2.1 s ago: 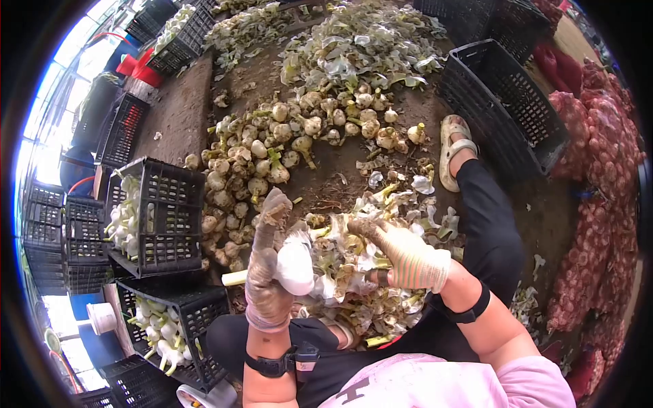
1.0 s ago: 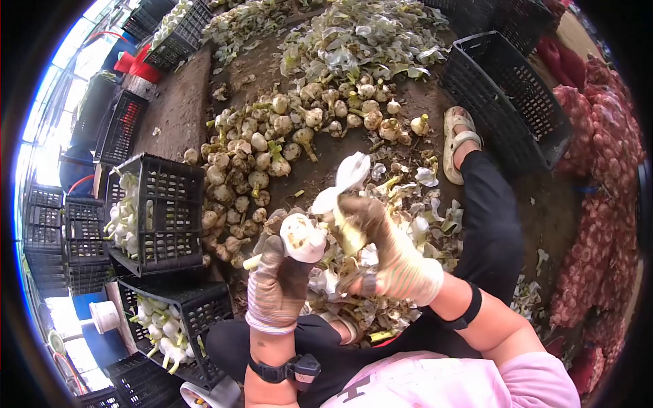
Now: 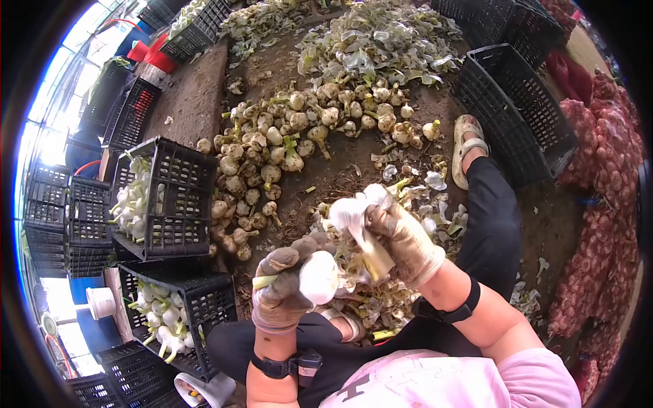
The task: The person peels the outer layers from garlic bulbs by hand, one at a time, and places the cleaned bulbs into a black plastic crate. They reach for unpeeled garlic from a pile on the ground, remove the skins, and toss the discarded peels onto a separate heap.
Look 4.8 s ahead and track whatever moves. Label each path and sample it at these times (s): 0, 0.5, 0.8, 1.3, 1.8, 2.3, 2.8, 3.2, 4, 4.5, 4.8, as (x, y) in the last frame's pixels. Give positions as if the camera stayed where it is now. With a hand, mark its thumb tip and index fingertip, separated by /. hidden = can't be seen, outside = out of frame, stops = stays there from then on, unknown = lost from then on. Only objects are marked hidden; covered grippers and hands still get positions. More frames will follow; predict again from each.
garlic bulb with thick pale stalk: hidden hidden hidden (280, 231) (353, 261) (346, 265) (337, 229) (344, 261) (326, 241) (344, 253) (318, 273)
left hand: (293, 283)/(293, 251) (145, 289)/(133, 286) (249, 241)/(238, 224) (284, 233)/(276, 225) (361, 277)/(350, 237) (356, 269)/(323, 220) (298, 226)/(323, 201) (329, 241)/(349, 229) (303, 234)/(303, 225) (326, 225)/(354, 229) (284, 246)/(334, 233)
right hand: (371, 207)/(361, 198) (366, 289)/(360, 267) (374, 255)/(350, 237) (334, 257)/(358, 251) (373, 240)/(352, 245) (365, 240)/(350, 237) (378, 233)/(357, 229) (380, 271)/(355, 270) (387, 244)/(364, 239) (375, 275)/(352, 270) (430, 200)/(406, 199)

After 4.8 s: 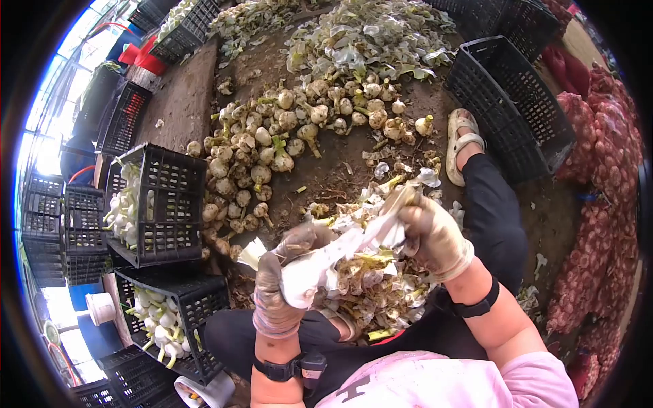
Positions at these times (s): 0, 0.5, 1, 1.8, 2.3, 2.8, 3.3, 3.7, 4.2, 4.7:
garlic bulb with thick pale stalk: (300, 284) (289, 267) (274, 249) hidden hidden hidden hidden hidden hidden hidden
garlic bulb with short stalk: hidden hidden hidden (231, 253) (264, 242) (326, 249) (322, 277) (336, 273) (324, 236) (321, 256)
left hand: (265, 257)/(317, 241) (264, 237)/(302, 219) (249, 239)/(277, 219) (225, 240)/(225, 239) (253, 241)/(255, 237) (351, 254)/(326, 200) (359, 307)/(320, 251) (362, 297)/(332, 248) (346, 264)/(306, 215) (357, 266)/(329, 228)
right hand: (418, 205)/(393, 204) (352, 270)/(328, 209) (351, 275)/(339, 259) (368, 276)/(335, 270) (358, 252)/(339, 220) (343, 249)/(338, 241) (362, 268)/(340, 250) (370, 249)/(340, 239) (357, 253)/(338, 248) (361, 269)/(341, 262)

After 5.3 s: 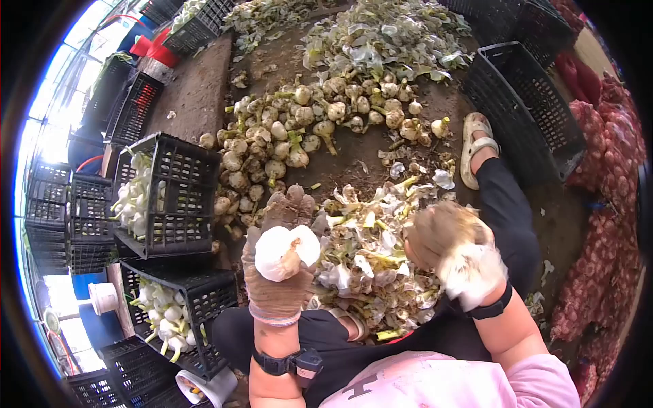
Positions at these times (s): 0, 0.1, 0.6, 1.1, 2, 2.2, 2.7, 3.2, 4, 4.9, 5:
garlic bulb with short stalk: (280, 254) (284, 255) (311, 243) (151, 301) hidden hidden hidden hidden hidden hidden hidden
garlic bulb with green stalk: (256, 247) (256, 247) (256, 247) (256, 247) (283, 220) (330, 216) (355, 285) (323, 281) (333, 268) (334, 269) (326, 244)
left hand: (250, 229)/(285, 197) (253, 230)/(285, 197) (281, 229)/(312, 211) (149, 311)/(150, 275) (284, 222)/(280, 209) (340, 232)/(332, 199) (364, 291)/(348, 249) (360, 285)/(314, 241) (330, 252)/(331, 235) (326, 262)/(296, 210) (305, 248)/(311, 220)
right hand: (454, 214)/(422, 217) (387, 266)/(376, 215) (386, 273)/(368, 278) (379, 272)/(374, 261) (356, 238)/(347, 209) (358, 221)/(358, 199) (372, 257)/(354, 251) (365, 266)/(343, 257) (378, 289)/(350, 278) (367, 261)/(345, 239) (371, 253)/(353, 226)

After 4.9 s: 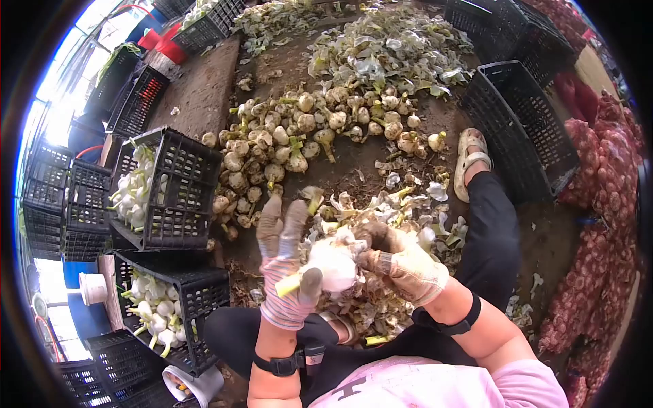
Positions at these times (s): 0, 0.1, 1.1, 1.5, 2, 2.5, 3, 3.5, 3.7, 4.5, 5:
garlic bulb with green stalk: (332, 265) (326, 241) (313, 257) (314, 284) (310, 264) (325, 268) (287, 280) hidden hidden hidden hidden
small garlic bulb with green stalk: (271, 207) (271, 207) (271, 207) (271, 207) (271, 207) (271, 207) (271, 207) (271, 207) (284, 218) (351, 272) (346, 277)
left hand: (325, 258)/(299, 209) (305, 245)/(310, 220) (287, 264)/(288, 227) (310, 278)/(304, 245) (304, 273)/(299, 250) (320, 281)/(321, 261) (264, 289)/(260, 249) (230, 228)/(227, 220) (275, 203)/(262, 200) (371, 283)/(369, 248) (381, 308)/(385, 298)
right hand: (363, 258)/(343, 238) (367, 251)/(351, 226) (362, 285)/(361, 217) (364, 260)/(346, 247) (364, 249)/(348, 224) (351, 285)/(351, 265) (351, 252)/(357, 254) (349, 275)/(350, 269) (357, 259)/(365, 253) (376, 230)/(350, 241) (385, 277)/(366, 281)

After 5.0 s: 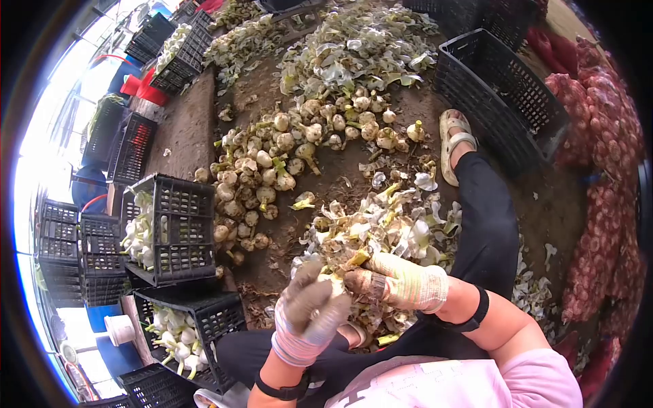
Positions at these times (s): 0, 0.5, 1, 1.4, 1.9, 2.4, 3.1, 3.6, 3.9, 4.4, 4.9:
small garlic bulb with green stalk: (331, 285) (309, 271) (318, 265) (262, 259) (308, 265) (183, 307) hidden hidden hidden hidden hidden
small garlic bulb with thin stalk: (260, 241) (260, 241) (260, 241) (260, 241) (260, 241) (260, 241) (291, 236) (318, 276) (334, 293) (314, 277) (311, 265)
left hand: (354, 312)/(349, 302) (323, 276)/(291, 237) (306, 262)/(316, 251) (236, 256)/(250, 237) (288, 257)/(296, 250) (186, 308)/(186, 299) (278, 238)/(282, 233) (342, 284)/(323, 243) (346, 299)/(326, 266) (328, 277)/(302, 248) (305, 266)/(299, 250)
right hand: (349, 282)/(337, 287) (342, 261)/(324, 255) (353, 264)/(332, 257) (380, 273)/(355, 268) (326, 275)/(321, 261) (326, 275)/(331, 267) (345, 260)/(340, 238) (332, 270)/(334, 265) (351, 272)/(339, 274) (338, 264)/(322, 263) (345, 270)/(329, 269)

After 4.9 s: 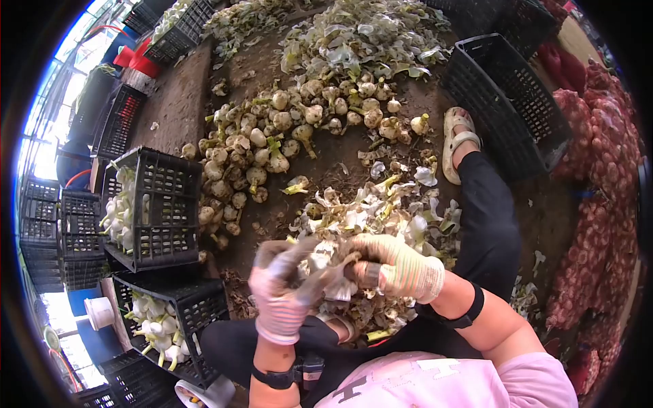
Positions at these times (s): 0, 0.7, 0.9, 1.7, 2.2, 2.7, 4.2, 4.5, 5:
small garlic bulb with thin stalk: (318, 261) (288, 264) (324, 280) (284, 243) (303, 257) (145, 317) hidden hidden hidden
large garlic bulb with green stalk: hidden hidden hidden hidden hidden hidden (354, 222) (355, 260) (320, 272)
left hand: (313, 262)/(304, 243) (268, 253)/(275, 245) (323, 271)/(322, 256) (273, 249)/(290, 235) (285, 252)/(302, 245) (156, 323)/(156, 304) (344, 205)/(347, 186) (373, 270)/(357, 205) (303, 278)/(335, 237)
right hand: (355, 268)/(336, 266) (383, 249)/(347, 230) (366, 274)/(354, 255) (381, 323)/(379, 324) (336, 264)/(314, 244) (345, 257)/(341, 253) (355, 238)/(356, 210) (367, 232)/(345, 226) (364, 263)/(339, 251)

